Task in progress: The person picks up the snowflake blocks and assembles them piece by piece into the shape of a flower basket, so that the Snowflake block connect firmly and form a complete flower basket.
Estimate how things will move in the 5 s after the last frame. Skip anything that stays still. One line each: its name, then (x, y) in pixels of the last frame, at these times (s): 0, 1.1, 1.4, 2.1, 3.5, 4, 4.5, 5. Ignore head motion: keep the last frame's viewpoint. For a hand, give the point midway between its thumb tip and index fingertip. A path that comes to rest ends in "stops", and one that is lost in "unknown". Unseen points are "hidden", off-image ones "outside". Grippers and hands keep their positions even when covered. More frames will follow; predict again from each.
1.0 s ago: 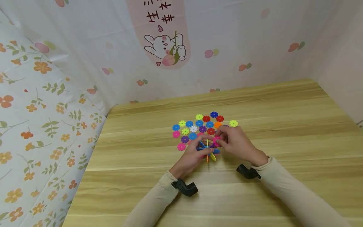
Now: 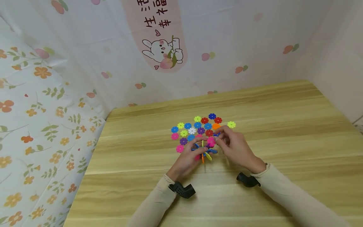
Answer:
multicolored snowflake block assembly: (205, 151) (203, 147) (199, 147) (200, 144) (203, 145) (196, 145) (199, 144) (199, 144)
pink snowflake block: (211, 142) (210, 136) (207, 138) (203, 133) (207, 133) (192, 132) stops
yellow snowflake block: (231, 125) (231, 125) (231, 125) (224, 132) (212, 141) (201, 132) stops
left hand: (210, 144) (207, 136) (204, 138) (203, 136) (208, 136) (198, 133) stops
right hand: (216, 140) (211, 151) (227, 135) (228, 132) (215, 140) (218, 134) (218, 139) (216, 134)

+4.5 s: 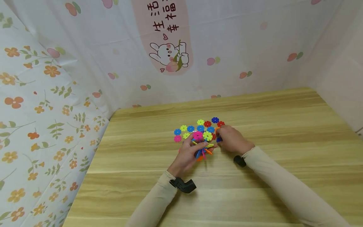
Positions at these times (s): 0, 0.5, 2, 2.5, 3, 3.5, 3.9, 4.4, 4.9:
pink snowflake block: (198, 136) (197, 135) (198, 140) (194, 141) (196, 142) (193, 144) stops
yellow snowflake block: (208, 136) (206, 135) (207, 138) (203, 140) (205, 139) (200, 137) stops
dark blue snowflake block: (219, 139) (216, 136) (215, 144) (210, 143) (213, 143) (208, 138) stops
purple snowflake block: (226, 133) (226, 133) (226, 133) (226, 133) (226, 134) (226, 141) (221, 139) (216, 140) (215, 143)
left hand: (204, 137) (204, 136) (205, 140) (208, 142) (209, 140) stops
right hand: (221, 142) (219, 138) (217, 142) (227, 130) (228, 135) (229, 140) (224, 138) (219, 139) (217, 142)

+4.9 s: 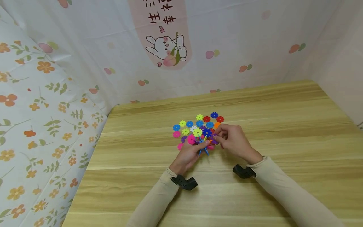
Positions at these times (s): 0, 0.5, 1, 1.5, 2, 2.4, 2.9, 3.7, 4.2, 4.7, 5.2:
multicolored snowflake block assembly: (203, 142) (204, 144) (198, 143) (200, 144) (200, 143) (200, 142) (201, 143) (202, 142) (200, 143) (193, 140) (195, 139)
pink snowflake block: (192, 139) (193, 146) (187, 148) (189, 150) (192, 152) (194, 151) (195, 152) (195, 152) (189, 150) (184, 148) (187, 146)
yellow snowflake block: (197, 132) (196, 134) (189, 136) (188, 138) (189, 139) (189, 139) (191, 140) (191, 140) (188, 141) (181, 138) (183, 136)
dark blue snowflake block: (207, 132) (207, 133) (196, 133) (194, 135) (195, 134) (194, 135) (196, 135) (196, 135) (193, 137) (186, 134) (189, 132)
purple snowflake block: (214, 139) (213, 140) (205, 134) (204, 135) (204, 133) (203, 132) (204, 132) (205, 133) (203, 133) (195, 130) (197, 129)
red snowflake block: (212, 132) (212, 132) (212, 132) (212, 133) (215, 138) (216, 135) (213, 137) (213, 140) (211, 140) (201, 135) (204, 132)
left hand: (211, 138) (203, 135) (195, 139) (198, 134) (204, 138) (207, 139) (206, 137) (205, 135) (204, 140) (195, 134) (197, 132)
right hand: (216, 139) (214, 137) (215, 133) (214, 138) (217, 141) (218, 136) (216, 136) (215, 139) (213, 138) (226, 124) (218, 127)

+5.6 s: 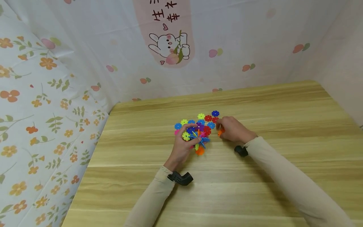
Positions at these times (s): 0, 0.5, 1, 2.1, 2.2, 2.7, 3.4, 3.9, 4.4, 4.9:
yellow snowflake block: (186, 136) (185, 135) (188, 135) (198, 151) (194, 151) (193, 152) (194, 153) (193, 151) (195, 151) (196, 153)
dark blue snowflake block: (191, 130) (188, 129) (190, 130) hidden hidden (188, 141) stops
purple snowflake block: (199, 127) (196, 124) (198, 123) (192, 139) (189, 139) (190, 136) stops
red snowflake block: (206, 131) (204, 128) (206, 128) (198, 129) (195, 129) (196, 132) (198, 135) stops
orange snowflake block: (220, 132) (212, 134) (211, 134) (207, 130) (203, 129) (204, 131) stops
red snowflake block: (216, 120) (216, 120) (216, 120) (216, 120) (216, 120) (216, 120) (217, 118) (219, 126) (215, 129) (213, 136)
left hand: (201, 132) (200, 130) (203, 129) (207, 138) (205, 137) (205, 134) (206, 137) stops
right hand: (222, 133) (216, 133) (214, 135) (212, 127) (216, 125) (221, 123) (217, 124) (221, 130) (215, 134) (216, 135)

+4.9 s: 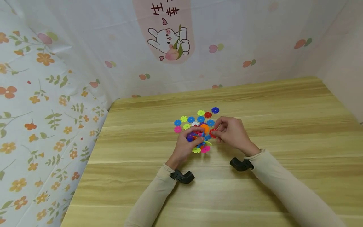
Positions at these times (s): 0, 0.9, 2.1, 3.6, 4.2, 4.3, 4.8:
multicolored snowflake block assembly: (200, 139) (194, 137) (194, 133) (201, 135) (204, 134) (205, 134) (208, 140)
pink snowflake block: (206, 149) (200, 148) (201, 140) (210, 140) (214, 137) (215, 137) (217, 139)
yellow snowflake block: (196, 150) (191, 149) (193, 144) (202, 145) (207, 141) stops
purple snowflake block: (192, 136) (185, 135) (184, 132) (191, 136) (194, 136) (194, 136) hidden
red snowflake block: (198, 133) (189, 131) (188, 129) (194, 129) (198, 132) (198, 132) (199, 141)
orange snowflake block: (205, 129) (197, 128) (195, 123) (201, 124) (203, 126) (204, 127) (209, 133)
red snowflake block: (213, 133) (204, 132) (203, 126) (208, 126) (211, 126) (211, 126) (216, 134)
light blue snowflake block: (210, 123) (210, 123) (213, 132) (213, 132) (216, 132) hidden hidden
left hand: (207, 134) (200, 134) (199, 128) (204, 129) (207, 132) stops
right hand: (216, 132) (216, 132) (216, 131) (216, 131) (219, 135) (220, 138) (220, 141)

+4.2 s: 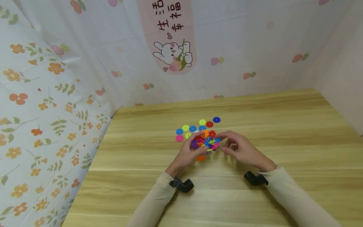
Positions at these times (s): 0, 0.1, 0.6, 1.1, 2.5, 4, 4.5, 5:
multicolored snowflake block assembly: (205, 142) (206, 143) (210, 149) (212, 151) (207, 160) (208, 161) stops
pink snowflake block: (216, 146) (216, 146) (219, 148) (220, 142) (217, 153) (220, 158) (222, 160) (222, 159)
yellow snowflake block: (208, 149) (209, 150) (210, 150) (211, 137) (211, 147) (218, 150) stops
red snowflake block: (199, 140) (200, 140) (201, 149) (202, 158) (196, 163) hidden hidden hidden
orange snowflake block: (205, 134) (205, 135) (211, 142) (210, 162) (201, 169) (199, 170) stops
red snowflake block: (212, 134) (213, 134) (217, 142) (219, 160) (211, 170) (207, 172) (208, 175) (209, 175)
light blue snowflake block: (217, 141) hidden hidden hidden (218, 162) (216, 167) (217, 170) (219, 169)
red snowflake block: (209, 124) (209, 124) (209, 124) (209, 124) (210, 125) (214, 139) (214, 142) (216, 141)
left hand: (208, 140) (209, 141) (210, 142) (209, 140) (209, 146) (210, 145) stops
right hand: (220, 144) (221, 147) (221, 150) (224, 148) (212, 128) (215, 138) stops

